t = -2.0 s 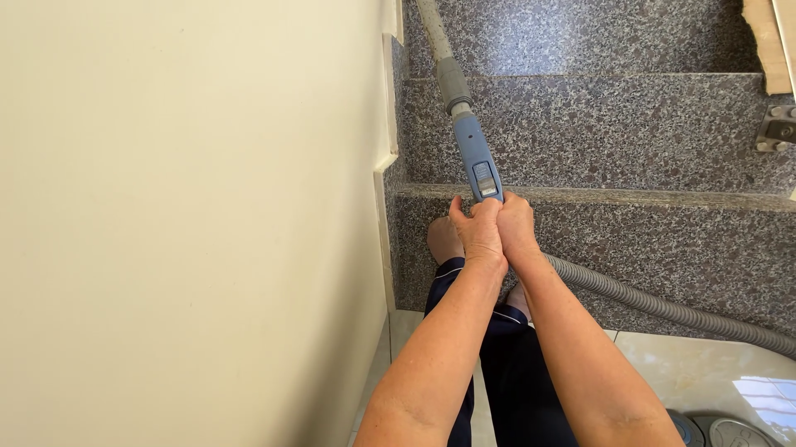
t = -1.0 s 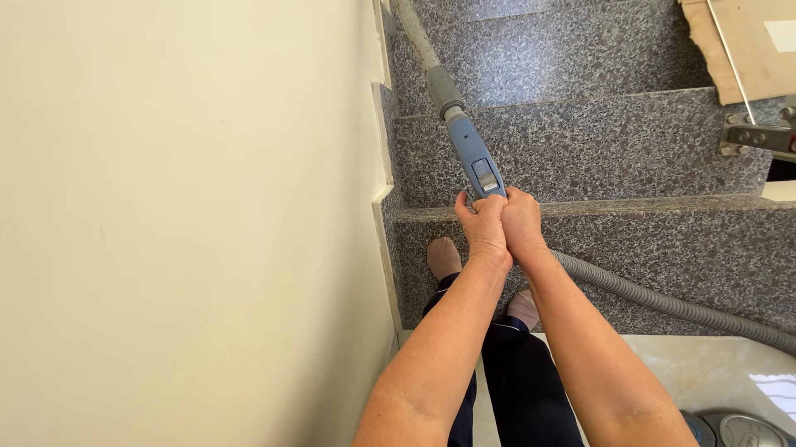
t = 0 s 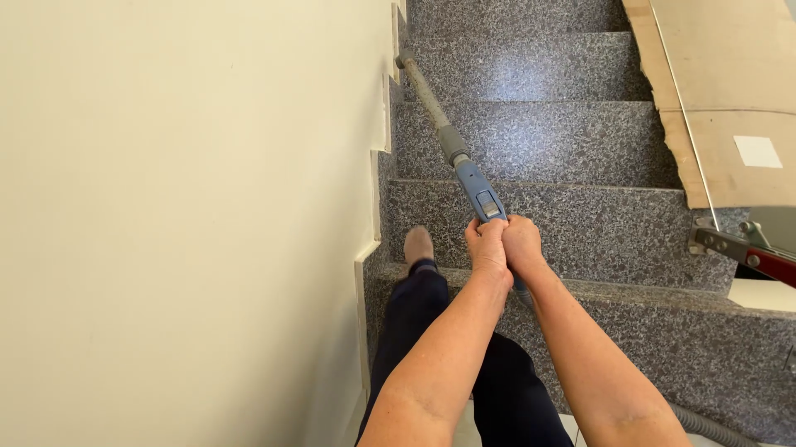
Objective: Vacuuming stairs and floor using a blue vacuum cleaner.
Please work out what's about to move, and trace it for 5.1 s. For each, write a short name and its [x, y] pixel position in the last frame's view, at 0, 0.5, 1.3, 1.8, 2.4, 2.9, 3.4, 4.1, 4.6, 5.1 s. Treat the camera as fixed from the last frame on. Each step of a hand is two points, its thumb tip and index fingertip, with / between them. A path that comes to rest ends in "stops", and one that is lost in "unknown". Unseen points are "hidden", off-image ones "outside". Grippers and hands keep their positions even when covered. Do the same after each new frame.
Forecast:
vacuum wand with blue handle and grey hose: [465, 169] [457, 164] [441, 139] [436, 108] [436, 88] [449, 107] [462, 125] [471, 132] [462, 117] [455, 130]
left hand: [503, 223]/[481, 214] [489, 209]/[472, 202] [468, 189]/[454, 183] [461, 155]/[447, 154] [462, 133]/[448, 133] [484, 161]/[461, 155] [500, 181]/[473, 174] [520, 188]/[484, 181] [502, 167]/[473, 162] [499, 182]/[469, 176]
right hand: [485, 227]/[497, 233] [479, 216]/[488, 222] [456, 196]/[468, 201] [450, 165]/[461, 169] [455, 142]/[462, 148] [470, 170]/[478, 170] [486, 189]/[487, 194] [505, 197]/[500, 200] [485, 178]/[485, 181] [486, 190]/[485, 192]

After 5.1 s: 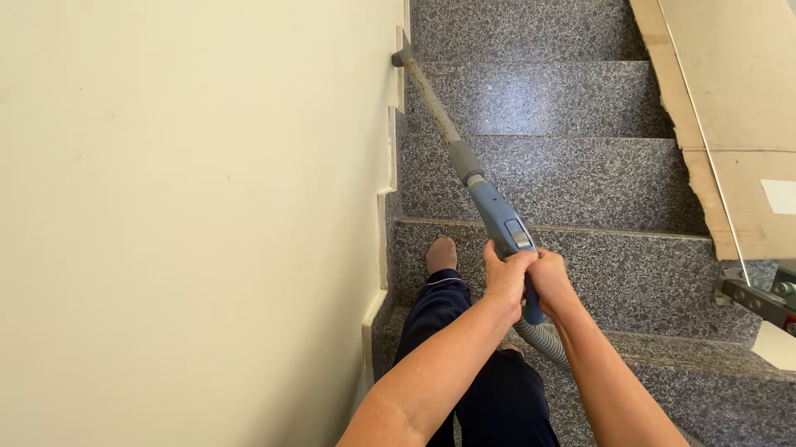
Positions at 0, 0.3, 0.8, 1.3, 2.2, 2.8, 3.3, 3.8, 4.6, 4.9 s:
vacuum wand with blue handle and grey hose: [480, 189] [501, 219] [542, 304] [519, 437] outside outside outside outside outside outside
left hand: [533, 256]/[494, 238] [553, 287]/[511, 265] [628, 405]/[566, 357] outside outside outside outside outside outside outside
right hand: [514, 258]/[513, 259] [542, 296]/[545, 301] [608, 410]/[611, 415] outside outside outside outside outside outside outside

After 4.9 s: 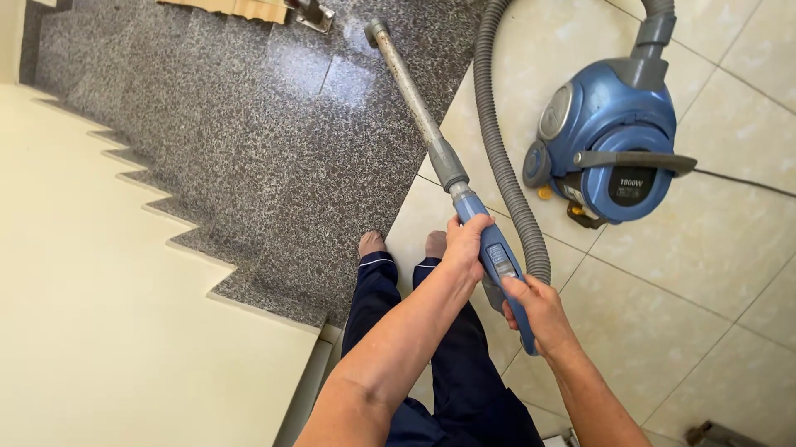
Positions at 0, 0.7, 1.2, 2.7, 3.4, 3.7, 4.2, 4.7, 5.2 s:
vacuum wand with blue handle and grey hose: [464, 199] [475, 207] [481, 217] [461, 158] [484, 72] [522, 4] outside outside outside
left hand: [492, 218]/[471, 212] [498, 232]/[470, 216] [499, 247]/[475, 227] [455, 242]/[430, 209] [486, 167]/[466, 148] [527, 104]/[501, 92] [552, 26]/[519, 27] outside outside
right hand: [508, 277]/[500, 289] [512, 271]/[491, 306] [497, 294]/[479, 313] [462, 238]/[439, 236] [468, 165]/[466, 165] [504, 110]/[501, 112] [526, 37]/[522, 41] outside outside

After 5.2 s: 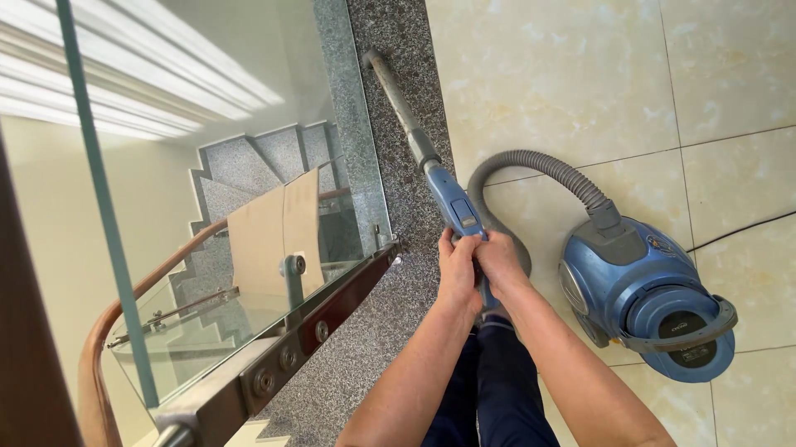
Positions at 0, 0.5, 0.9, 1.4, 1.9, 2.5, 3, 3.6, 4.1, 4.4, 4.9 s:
vacuum wand with blue handle and grey hose: [435, 174] [438, 142] [432, 143] [443, 173] [456, 186] [441, 203] [431, 253] [433, 302] [423, 335] [423, 345] [422, 387]
blue vacuum cleaner canister: [642, 296] [642, 296] [642, 296] [642, 296] [632, 290] [645, 317] [654, 346] [646, 356] [630, 365] [623, 371] [603, 375]
left hand: [476, 236]/[456, 222] [469, 200]/[458, 197] [482, 208]/[444, 202] [497, 248]/[451, 227] [515, 263]/[469, 242] [490, 281]/[448, 257] [472, 335]/[435, 303] [469, 383]/[435, 351] [460, 418]/[426, 381] [460, 431]/[426, 392] outside/[424, 436]
right hand: [461, 243]/[461, 241] [463, 207]/[469, 213] [469, 224]/[468, 211] [566, 246]/[596, 223] [583, 224]/[612, 197] [561, 277]/[572, 251] [561, 342]/[553, 328] [552, 398]/[539, 383] [548, 428]/[537, 417] [544, 433]/[534, 421] [474, 413]/[475, 389]

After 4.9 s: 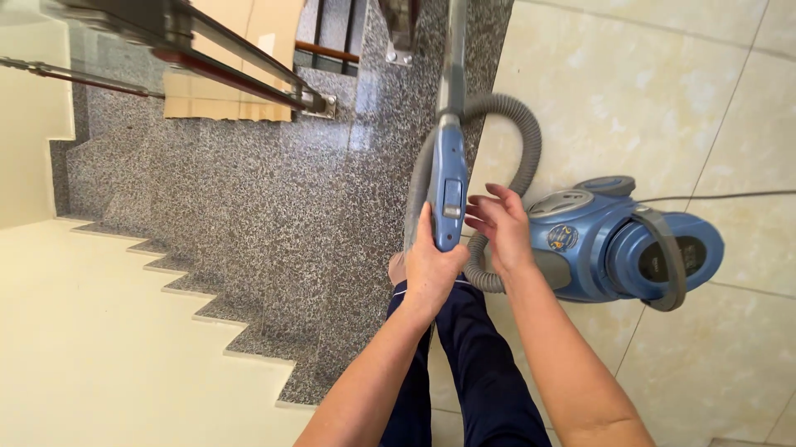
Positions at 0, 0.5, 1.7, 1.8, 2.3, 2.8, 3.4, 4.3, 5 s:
vacuum wand with blue handle and grey hose: [449, 130] [445, 195] [220, 421] [191, 444] outside outside outside [33, 386] [82, 335]
left hand: [461, 246]/[420, 203] [462, 312]/[421, 262] outside outside outside outside outside [105, 388]/[100, 395] [126, 314]/[128, 335]
right hand: [486, 201]/[488, 186] [477, 228]/[454, 232] [241, 440]/[249, 419] outside/[225, 436] outside outside outside [98, 284]/[127, 281] [106, 326]/[127, 315]

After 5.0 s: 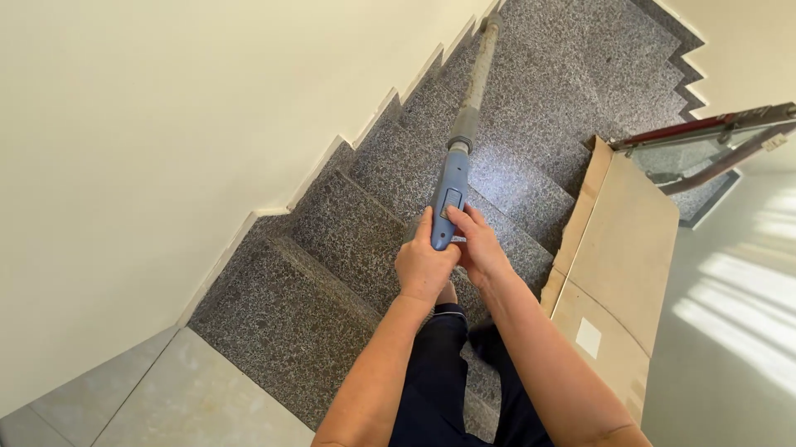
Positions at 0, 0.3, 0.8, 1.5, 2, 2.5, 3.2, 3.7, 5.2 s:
vacuum wand with blue handle and grey hose: [458, 155] [452, 133] [445, 115] [441, 121] [427, 121] [401, 143] [385, 179] [384, 191] [446, 104]
left hand: [452, 247]/[427, 206] [453, 210]/[429, 179] [456, 178]/[432, 158] [452, 186]/[432, 158] [433, 180]/[416, 153] [406, 206]/[389, 178] [396, 238]/[376, 216] [397, 252]/[376, 228] [455, 172]/[436, 143]
right hand: [452, 209]/[448, 202] [452, 174]/[431, 186] [454, 145]/[439, 159] [441, 127]/[440, 127] [424, 126]/[428, 126] [399, 148]/[404, 148] [384, 185]/[389, 182] [382, 197]/[389, 192] [457, 126]/[447, 128]

